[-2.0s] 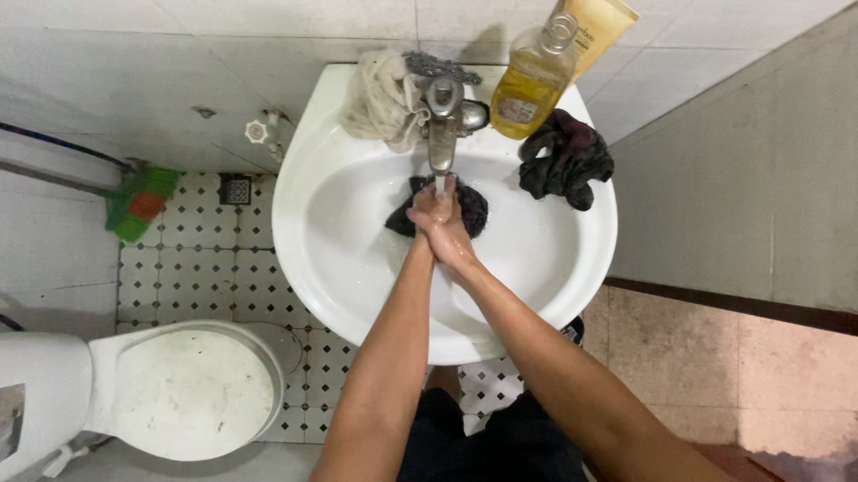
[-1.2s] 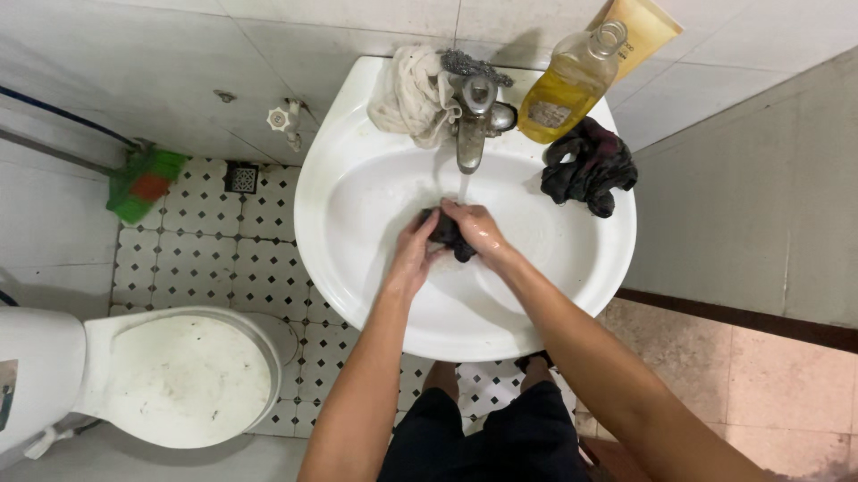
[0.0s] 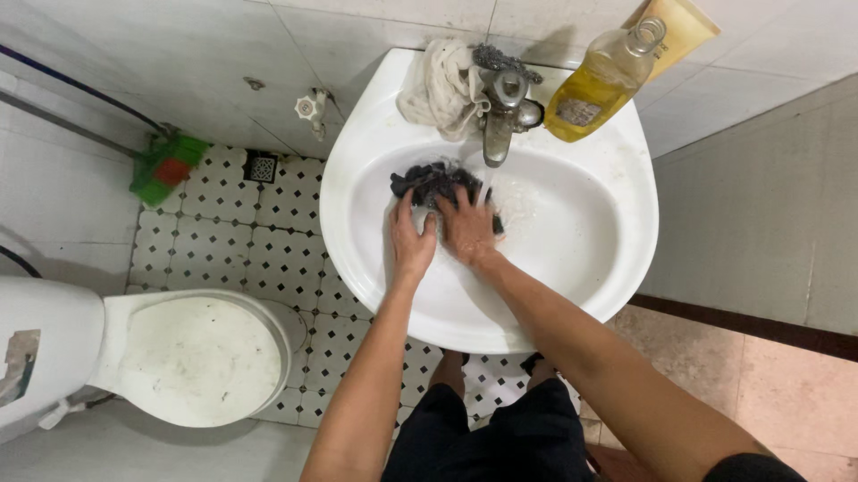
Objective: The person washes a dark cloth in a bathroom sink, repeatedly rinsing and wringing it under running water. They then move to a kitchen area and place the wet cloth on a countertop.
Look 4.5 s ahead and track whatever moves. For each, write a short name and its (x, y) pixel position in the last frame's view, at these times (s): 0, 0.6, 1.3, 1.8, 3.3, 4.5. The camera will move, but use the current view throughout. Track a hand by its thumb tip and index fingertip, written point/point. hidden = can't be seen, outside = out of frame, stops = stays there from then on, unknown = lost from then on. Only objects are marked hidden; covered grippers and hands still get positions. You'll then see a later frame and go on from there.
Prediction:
dark cloth: (422, 183) (445, 217) (458, 212) (419, 197) (460, 208) (444, 205)
dark cloth with maroon patch: (456, 185) (479, 233) hidden hidden (437, 193) (434, 177)
left hand: (432, 213)/(408, 185) (448, 219)/(435, 198) (440, 202)/(467, 198) (426, 212)/(406, 203) (435, 204)/(420, 174) (435, 164)/(444, 167)
right hand: (443, 220)/(437, 193) (490, 204)/(504, 175) (470, 181)/(461, 202) (452, 232)/(457, 194) (498, 200)/(504, 179) (529, 145)/(534, 85)

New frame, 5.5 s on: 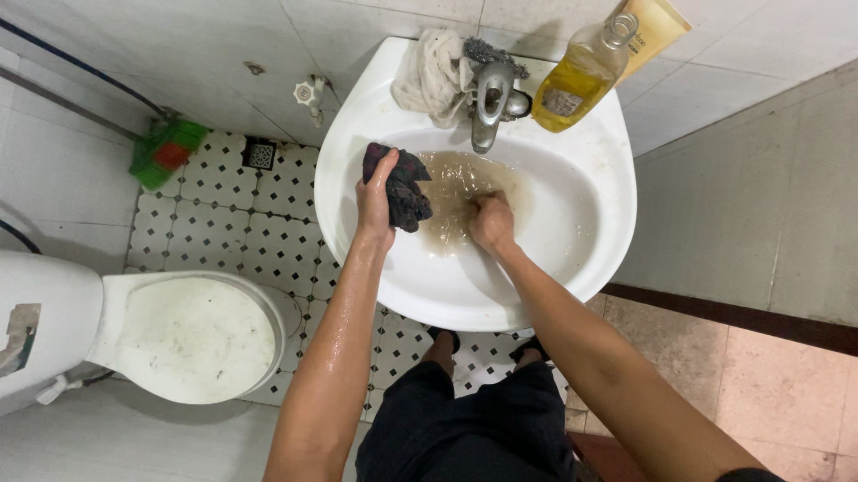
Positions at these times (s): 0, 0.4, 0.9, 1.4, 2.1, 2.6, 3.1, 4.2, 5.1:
dark cloth: (406, 201) (417, 195) (421, 204) (471, 215) (484, 222) (528, 181) (535, 182) (490, 133) (362, 170)
dark cloth with maroon patch: (393, 167) (409, 165) (415, 178) (445, 191) (444, 136) (450, 177) (456, 185) (408, 199) (372, 205)
left hand: (393, 152)/(403, 157) (380, 137)/(415, 151) (394, 170)/(409, 161) (428, 187)/(418, 145) (449, 131)/(438, 73) (450, 127)/(453, 112) (484, 129)/(488, 126) (424, 187)/(431, 171) (350, 144)/(373, 146)
right hand: (473, 208)/(471, 206) (500, 207)/(495, 199) (451, 253)/(458, 197) (480, 210)/(472, 188) (493, 215)/(501, 221) (559, 160)/(551, 146) (566, 142)/(552, 121) (524, 88)/(511, 80) (395, 254)/(397, 225)

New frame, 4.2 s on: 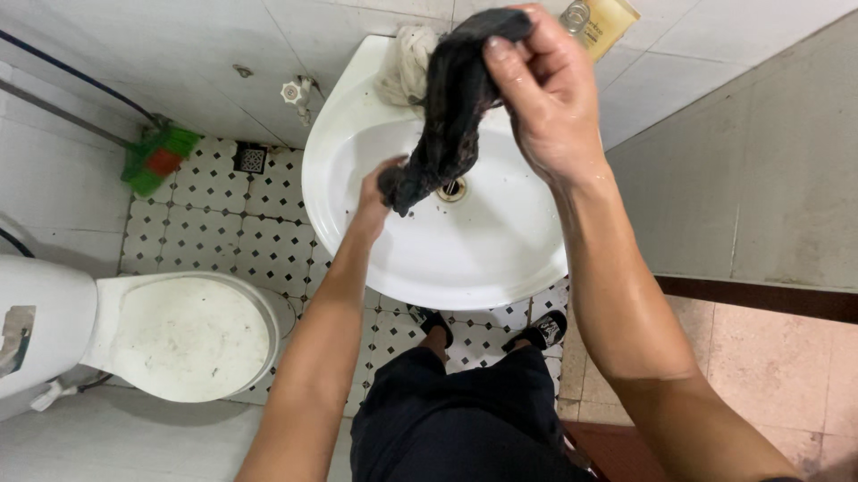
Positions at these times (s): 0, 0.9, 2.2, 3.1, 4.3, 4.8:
dark cloth: (453, 100) (346, 154) (398, 188) (384, 194) (436, 175) (440, 168)
dark cloth with maroon patch: (393, 185) (357, 187) (412, 208) (398, 216) (434, 200) (416, 191)
left hand: (407, 172)/(413, 158) (334, 130)/(355, 132) (391, 165)/(415, 172) (378, 176)/(395, 176) (416, 163)/(412, 150) (442, 213)/(442, 166)
right hand: (478, 57)/(468, 52) (382, 238)/(383, 211) (502, 78)/(472, 92) (435, 166)/(430, 167) (492, 186)/(484, 177) (465, 230)/(450, 217)

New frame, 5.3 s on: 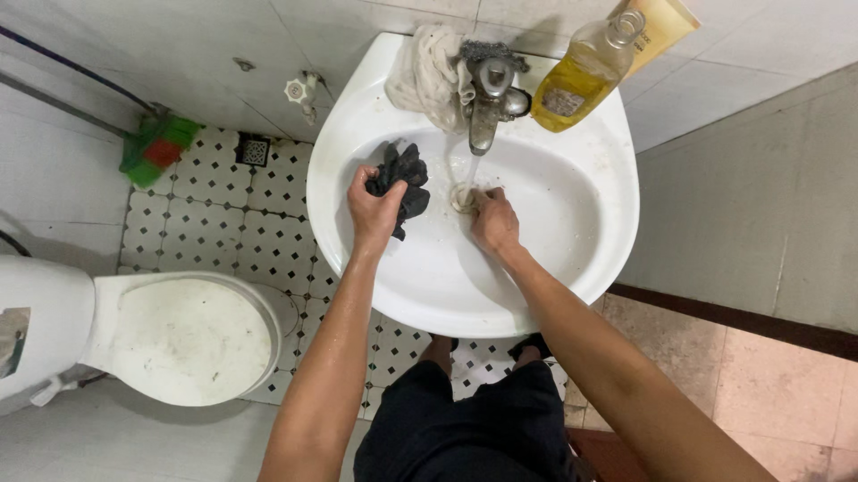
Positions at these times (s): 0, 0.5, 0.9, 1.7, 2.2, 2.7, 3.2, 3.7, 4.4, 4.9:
dark cloth: (402, 178) (401, 188) (411, 184) (402, 198) (432, 193) (437, 198) (434, 201) (424, 198) (456, 195) (430, 201)
dark cloth with maroon patch: (406, 202) (403, 216) (411, 211) (407, 224) (432, 225) (433, 231) (432, 233) (422, 231) (450, 227) (429, 231)
chrome faucet lever: (492, 78) (492, 78) (492, 78) (492, 78) (492, 78) (490, 95) stops
left hand: (401, 182)/(386, 178) (392, 185)/(396, 162) (399, 179)/(411, 163) (373, 179)/(403, 176) (425, 179)/(424, 172) (429, 178)/(431, 181) (429, 183)/(429, 185) (418, 179)/(418, 180) (452, 171)/(445, 175) (424, 178)/(422, 182)
right hand: (475, 211)/(471, 193) (460, 191)/(474, 182) (503, 157)/(509, 135) (505, 190)/(505, 166) (514, 153)/(511, 137) (493, 114)/(477, 129) (487, 121)/(475, 143) (476, 226)/(465, 191) (473, 229)/(469, 197) (464, 229)/(459, 198)

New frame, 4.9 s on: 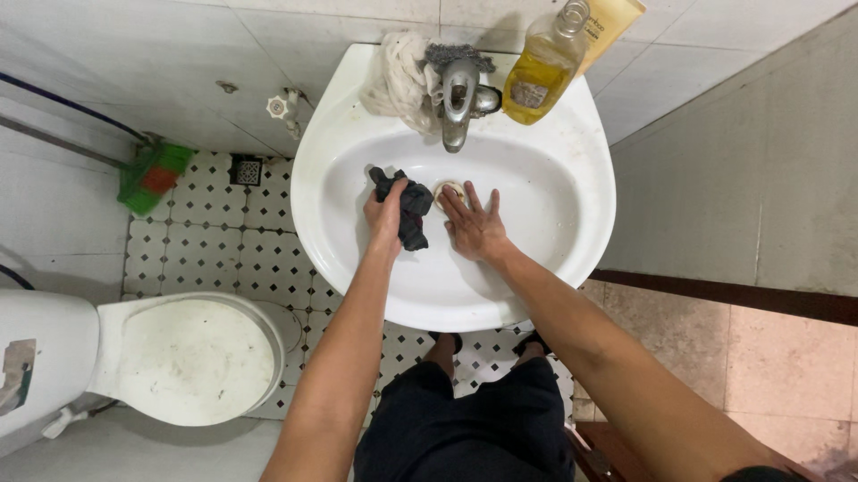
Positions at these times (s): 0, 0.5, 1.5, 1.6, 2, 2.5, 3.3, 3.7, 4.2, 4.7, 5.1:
dark cloth: (412, 201) (414, 202) (439, 192) (442, 194) (438, 197) (438, 200) (437, 201) (439, 198) (439, 200) (448, 215) (448, 215)
dark cloth with maroon patch: (413, 230) (415, 231) (443, 223) (446, 224) (448, 225) (451, 224) (449, 224) (449, 224) (447, 227) (449, 238) (449, 238)
clear bottle of yellow soap: (544, 66) (544, 66) (555, 91) (549, 121) (494, 206) (499, 196) (490, 190) (504, 174) (511, 205) (495, 212) (552, 99)
left hand: (403, 179)/(403, 183) (407, 179)/(406, 182) (429, 230)/(415, 205) (430, 236)/(423, 214) (427, 235)/(419, 194) (427, 237)/(417, 194) (432, 240)/(414, 197) (433, 240)/(414, 197) (416, 228)/(407, 198) (437, 175)/(448, 147) (441, 167)/(438, 154)
right hand: (449, 226)/(442, 197) (449, 223)/(444, 195) (528, 114)/(557, 87) (528, 147)/(555, 112) (519, 220)/(498, 189) (528, 211)/(502, 183) (526, 206)/(500, 177) (533, 198)/(515, 162) (510, 234)/(503, 188) (496, 238)/(486, 191) (530, 127)/(555, 82)

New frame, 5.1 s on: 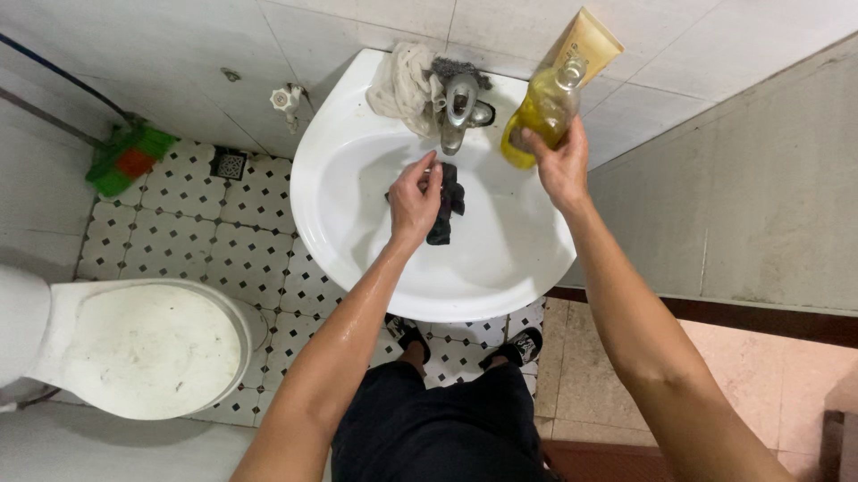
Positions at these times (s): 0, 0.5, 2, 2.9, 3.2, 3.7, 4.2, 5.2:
dark cloth: (448, 197) (448, 197) (446, 184) (418, 180) (415, 188) (434, 191) (419, 167) (414, 177)
clear bottle of yellow soap: (542, 115) (546, 97) stops
left hand: (441, 162)/(439, 151) (457, 92)/(466, 95) (412, 192)/(412, 187) (413, 184)/(433, 180) (407, 187)/(427, 181) (381, 151)/(393, 145) (396, 200)/(391, 195) (395, 185)/(391, 180)
right hand: (522, 136)/(546, 100) (536, 136)/(576, 108) (451, 181)/(457, 170) (427, 189)/(429, 166) (418, 185)/(418, 166) (452, 202)/(450, 182) (409, 212)/(406, 175) (436, 183)/(440, 188)

